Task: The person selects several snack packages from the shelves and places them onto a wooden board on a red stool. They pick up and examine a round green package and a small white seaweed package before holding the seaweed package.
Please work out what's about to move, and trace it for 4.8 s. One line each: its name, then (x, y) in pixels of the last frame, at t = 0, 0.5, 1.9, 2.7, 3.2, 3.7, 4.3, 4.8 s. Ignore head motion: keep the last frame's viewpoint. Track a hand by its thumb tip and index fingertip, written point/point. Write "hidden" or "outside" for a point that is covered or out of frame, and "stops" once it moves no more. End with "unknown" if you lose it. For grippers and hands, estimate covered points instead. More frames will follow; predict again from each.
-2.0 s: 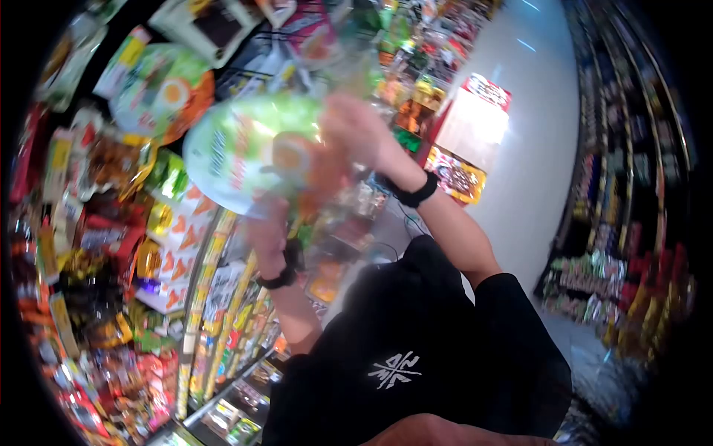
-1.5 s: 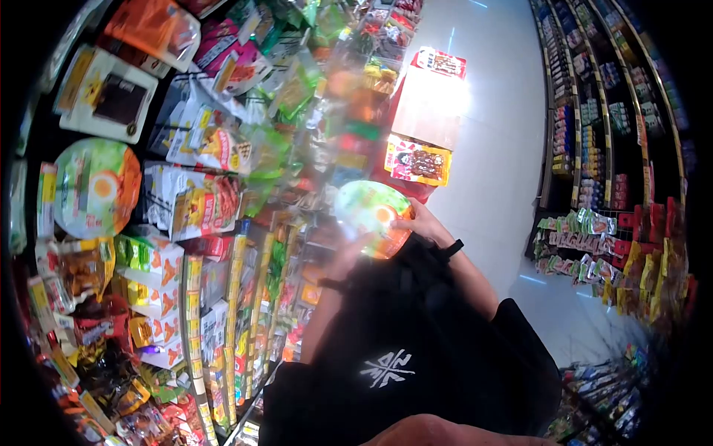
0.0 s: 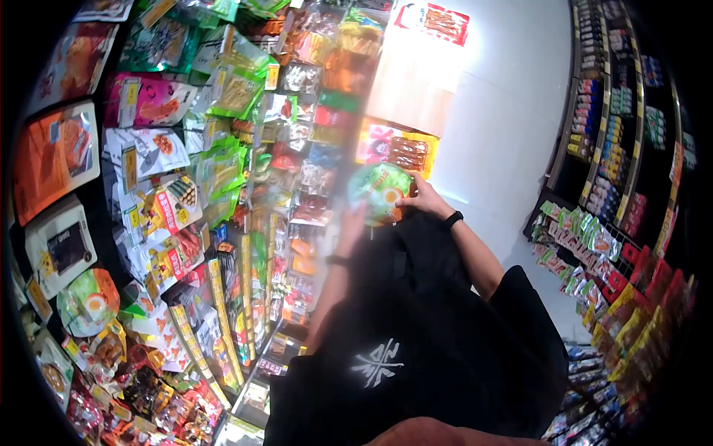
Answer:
round green egg snack package: (382, 194) (307, 217) (101, 331) (105, 341) (101, 335) (101, 325) stops
left hand: (363, 201)/(367, 205) (292, 235)/(301, 224) (122, 335)/(109, 333) (94, 362)/(87, 365) (88, 364)/(74, 375) (79, 366)/(72, 369) (73, 363)/(65, 360) (72, 362)/(65, 357)
right hand: (398, 201)/(405, 173) (336, 222)/(331, 186) (116, 337)/(93, 315) (110, 334)/(92, 312) (102, 330)/(86, 307) (101, 329)/(87, 302) (98, 334)/(80, 305) (99, 326)/(81, 301)

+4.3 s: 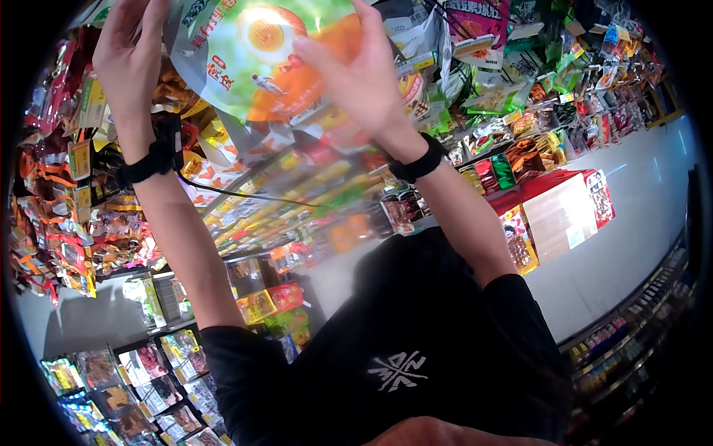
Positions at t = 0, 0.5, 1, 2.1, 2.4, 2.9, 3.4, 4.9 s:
round green egg snack package: (267, 47) (267, 45) (264, 47) (256, 39) (254, 33) stops
white seaweed package: outside outside outside outside outside outside outside (469, 269)
left hand: outside (149, 2)/outside (167, 20)/(154, 1) (162, 26)/(155, 24) (185, 19)/(181, 18) (230, 50)/(210, 51) outside (445, 263)/(449, 254)
right hand: (304, 39)/outside (313, 40)/outside (302, 58)/(337, 12) (304, 41)/(336, 9) (307, 47)/(340, 9) (368, 5)/outside outside (494, 280)/(501, 278)

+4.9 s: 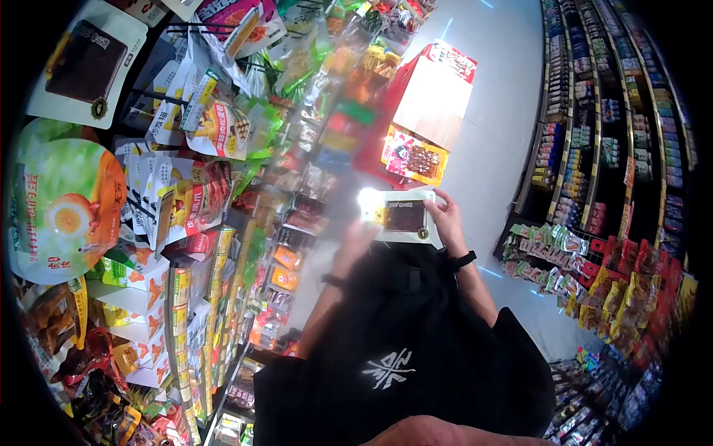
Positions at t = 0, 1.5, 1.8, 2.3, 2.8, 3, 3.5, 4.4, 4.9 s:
white seaweed package: (399, 215) (413, 119) stops
left hand: (375, 228)/(371, 218) (396, 119)/(392, 114) (390, 119)/(388, 115) (396, 118)/(393, 114) (381, 136)/(379, 134) (357, 138)/(354, 137) (130, 70)/(92, 101) (111, 92)/(99, 102) (138, 100)/(137, 99)
right hand: (427, 204)/(430, 195) (430, 123)/(431, 122) (432, 120)/(436, 121) (434, 124)/(439, 124) (452, 144)/(454, 142) (443, 155)/(443, 147) (365, 71)/(336, 42) (141, 28)/(144, 24) (159, 16)/(166, 14)

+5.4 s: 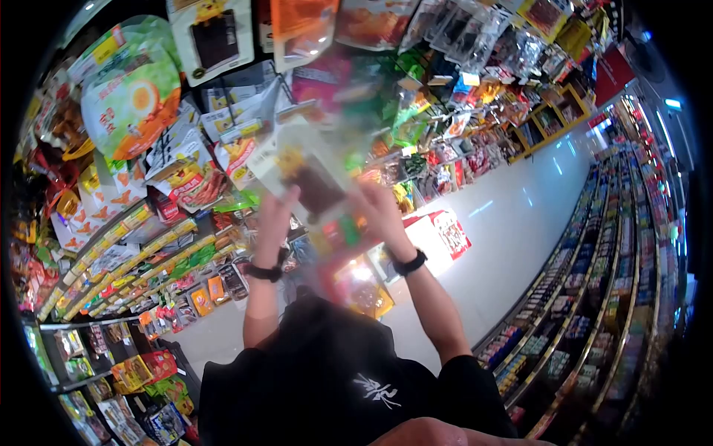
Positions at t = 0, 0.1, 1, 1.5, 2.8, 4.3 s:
white seaweed package: (303, 174) (342, 207) (402, 299) (400, 300) (397, 284) (397, 284)
left hand: (296, 188)/(297, 180) (334, 213)/(335, 207) (383, 298)/(382, 292) (373, 307)/(371, 305) (363, 304)/(360, 299) (298, 136)/(294, 121)
right hand: (351, 195)/(351, 192) (372, 228)/(369, 221) (411, 313)/(412, 309) (409, 309)/(411, 308) (407, 310)/(412, 310) (388, 344)/(377, 309)

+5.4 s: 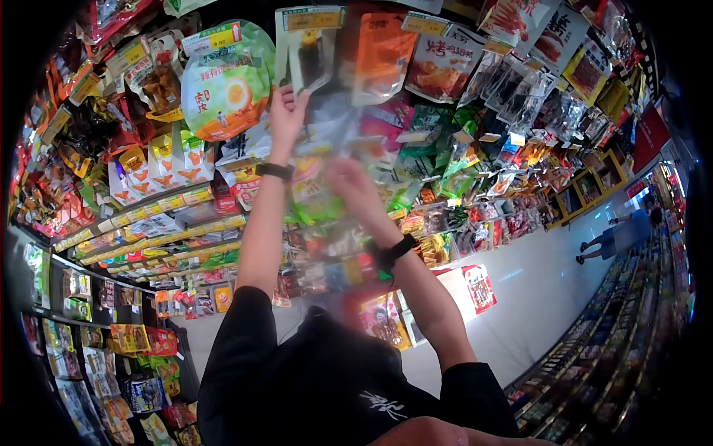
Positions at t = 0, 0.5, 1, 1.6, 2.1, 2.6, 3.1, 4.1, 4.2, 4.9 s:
white seaweed package: (308, 54) (326, 66) (361, 193) (598, 241) (347, 59) hidden (386, 108) (453, 57) outside (435, 141)
left hand: (306, 91)/(297, 88) (316, 111)/(319, 114) (350, 224)/(352, 220) (398, 307)/(400, 296) (363, 301)/(363, 295) (358, 297)/(358, 291) (355, 302)/(357, 297) stops
right hand: (329, 175)/(332, 161) (346, 142)/(352, 131) (386, 221)/(387, 217) (576, 292)/(590, 284) (420, 65)/(394, 49) unknown

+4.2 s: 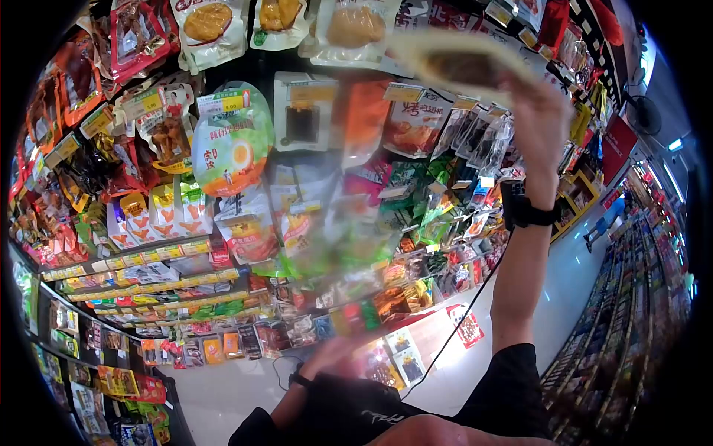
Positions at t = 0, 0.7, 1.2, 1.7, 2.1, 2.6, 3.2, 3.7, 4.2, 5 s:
white seaweed package: (462, 65) (416, 199) (420, 321) (414, 373) (418, 359) (425, 337) stops
left hand: (350, 348)/(350, 341) (350, 348)/(349, 341) (389, 345)/(389, 334) (391, 366)/(390, 363) (397, 347)/(391, 350) (408, 324)/(407, 322) (407, 324)/(405, 319) (386, 348)/(384, 344) (380, 349)/(378, 347) (345, 209)/(338, 204)
right hand: (520, 87)/(513, 69) (462, 187)/(439, 178) (452, 321)/(449, 317) (420, 387)/(424, 383) (431, 373)/(429, 373) (436, 349)/(435, 350) (435, 351)/(435, 353) (435, 414)/(431, 416) (432, 407)/(430, 407) (469, 331)/(465, 313)

